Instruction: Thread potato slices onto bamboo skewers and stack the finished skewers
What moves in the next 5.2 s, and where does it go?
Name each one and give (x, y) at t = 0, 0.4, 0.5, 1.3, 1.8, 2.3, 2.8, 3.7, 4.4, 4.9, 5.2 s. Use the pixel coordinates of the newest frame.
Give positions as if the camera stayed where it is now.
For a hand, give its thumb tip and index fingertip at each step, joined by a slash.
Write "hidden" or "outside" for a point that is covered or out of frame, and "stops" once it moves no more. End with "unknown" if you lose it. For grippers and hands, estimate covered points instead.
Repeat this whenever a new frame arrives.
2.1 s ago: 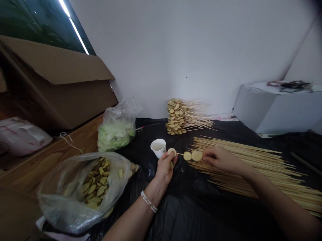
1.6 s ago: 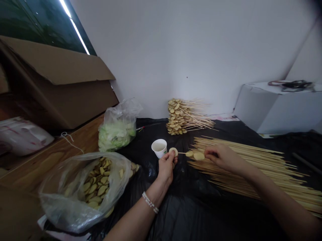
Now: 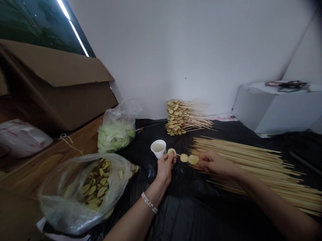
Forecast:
bamboo skewer with potato slices: (193, 159) (194, 159) (195, 157) (192, 156) (191, 155) (190, 155) (189, 157) (193, 147) (189, 104) (178, 103) (180, 102)
round potato slice: (172, 153) (173, 152) (173, 152) (172, 153) (171, 153) (170, 153) (172, 153) (179, 144) (177, 100) (171, 101) (171, 100)
right hand: (198, 163)/(203, 169) (199, 164)/(205, 167) (200, 163)/(205, 166) (199, 158)/(200, 164) (197, 158)/(198, 163) (196, 158)/(196, 164) (195, 159)/(197, 166) (202, 151)/(201, 154) (195, 108)/(193, 109) (181, 103)/(181, 104) (187, 101)/(186, 102)

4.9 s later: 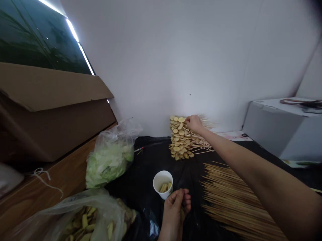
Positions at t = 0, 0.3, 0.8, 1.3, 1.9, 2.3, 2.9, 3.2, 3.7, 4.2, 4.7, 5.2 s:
bamboo skewer: hidden hidden hidden hidden hidden hidden hidden hidden hidden (235, 180) (222, 182) (212, 197)
handful of potato slices: hidden hidden (183, 208) (190, 199) (190, 201) (189, 201) (188, 202) (188, 201) (188, 200) (188, 202) (186, 202) (188, 209)
left hand: (185, 189)/(187, 192) (183, 188)/(186, 190) (185, 193)/(188, 184) (193, 215)/(191, 183) (187, 191)/(192, 189) (188, 192)/(191, 187) (189, 192)/(192, 187) (188, 192)/(191, 187) (189, 193)/(191, 187) (189, 193)/(191, 187) (188, 194)/(191, 184) (193, 202)/(192, 188)
right hand: (187, 121)/(186, 121) (194, 120)/(193, 121) (222, 175)/(218, 176) (233, 199)/(227, 202) (220, 197)/(223, 202) (221, 192)/(222, 197) (238, 197)/(232, 200) (246, 194)/(240, 196) (239, 183)/(234, 185) (236, 187)/(235, 189) (221, 185)/(220, 186) (215, 200)/(212, 200)

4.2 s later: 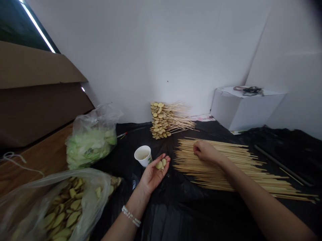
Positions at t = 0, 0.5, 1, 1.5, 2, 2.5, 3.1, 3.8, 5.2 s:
bamboo skewer: (197, 147) (187, 148) (178, 158) (177, 158) (177, 158) (177, 158) (177, 159) stops
handful of potato slices: (161, 165) (160, 165) (161, 169) (160, 171) (159, 171) (158, 171) hidden hidden hidden
right hand: (197, 152)/(196, 153) (186, 150)/(185, 152) (180, 160)/(178, 161) (180, 160)/(177, 160) (180, 160)/(176, 159) (181, 161)/(177, 160) (181, 161)/(177, 161) (180, 164)/(177, 164) (178, 162)/(177, 167)

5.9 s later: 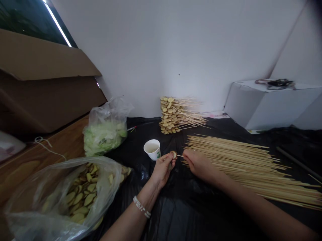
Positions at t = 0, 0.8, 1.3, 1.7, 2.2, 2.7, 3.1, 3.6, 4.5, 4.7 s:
bamboo skewer: (186, 157) (187, 157) (186, 157) (185, 159) (184, 159) (183, 158) (184, 154) (185, 152) (192, 148) (193, 149)
round potato slice: (174, 155) (172, 154) (173, 154) (176, 156) (174, 155) (175, 155) (179, 151) (181, 149) (189, 148) (190, 148)
round potato slice: hidden hidden hidden hidden hidden hidden (172, 164) (176, 157) (173, 154) (171, 153)
handful of potato slices: hidden hidden hidden hidden hidden hidden (171, 168) (171, 159) (170, 161) (169, 162)
left hand: (175, 154)/(176, 155) (173, 152)/(174, 153) (174, 153)/(175, 154) (176, 154)/(178, 156) (176, 154)/(178, 156) (177, 154)/(178, 156) (173, 151)/(179, 152) (177, 163)/(178, 149) (172, 154)/(171, 150) (171, 153)/(171, 149)
right hand: (186, 157)/(185, 162) (187, 157)/(188, 162) (187, 156)/(187, 162) (185, 158)/(185, 164) (185, 159)/(186, 164) (185, 158)/(186, 164) (185, 155)/(186, 161) (186, 152)/(187, 159) (196, 150)/(193, 153) (198, 149)/(194, 152)

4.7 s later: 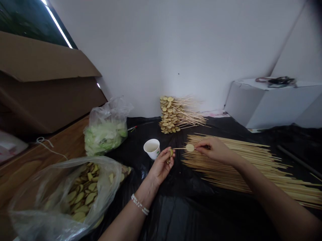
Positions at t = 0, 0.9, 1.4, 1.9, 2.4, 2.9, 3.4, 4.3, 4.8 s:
bamboo skewer: (193, 148) (192, 149) (192, 149) (191, 151) (190, 153) (190, 154) (189, 156) (187, 157) (183, 156)
round potato slice: (190, 147) (189, 149) (189, 148) (188, 151) (187, 153) (187, 154) (186, 156) (183, 156) (180, 155)
left hand: (171, 152)/(170, 148) (170, 152)/(170, 150) (173, 152)/(173, 152) (174, 153)/(173, 153) (175, 154)/(174, 154) stops
right hand: (198, 148)/(194, 151) (198, 150)/(194, 153) (196, 149)/(196, 154) (196, 151)/(196, 157) (195, 153)/(197, 159) (194, 155)/(196, 161) (193, 158)/(195, 163) (189, 160)/(191, 163) (186, 159)/(188, 164)

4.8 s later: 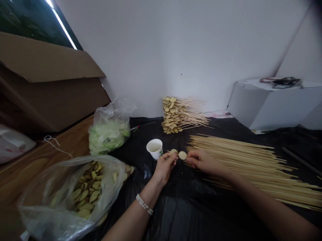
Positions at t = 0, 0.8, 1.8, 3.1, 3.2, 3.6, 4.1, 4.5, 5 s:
bamboo skewer: (186, 156) (186, 157) (190, 150) (192, 152) (192, 152) (191, 154) (189, 155) (190, 151) (186, 152)
round potato slice: (183, 155) (183, 156) (188, 149) (191, 152) (190, 152) (189, 153) (187, 154) (188, 150) (184, 152)
round potato slice: (174, 153) (174, 154) (179, 147) (182, 151) (182, 151) (181, 153) (179, 154) (180, 149) (176, 151)
left hand: (178, 154)/(177, 155) (179, 154)/(180, 157) (173, 152)/(173, 152) (172, 150)/(173, 149) (173, 150)/(174, 149) (174, 151)/(175, 151) (176, 152)/(175, 154) (169, 147)/(173, 150) (176, 153)/(173, 152)
right hand: (188, 160)/(190, 165) (188, 159)/(191, 165) (192, 153)/(194, 158) (197, 155)/(200, 161) (197, 155)/(200, 161) (196, 156)/(200, 163) (193, 156)/(196, 163) (193, 154)/(196, 159) (193, 157)/(194, 160)

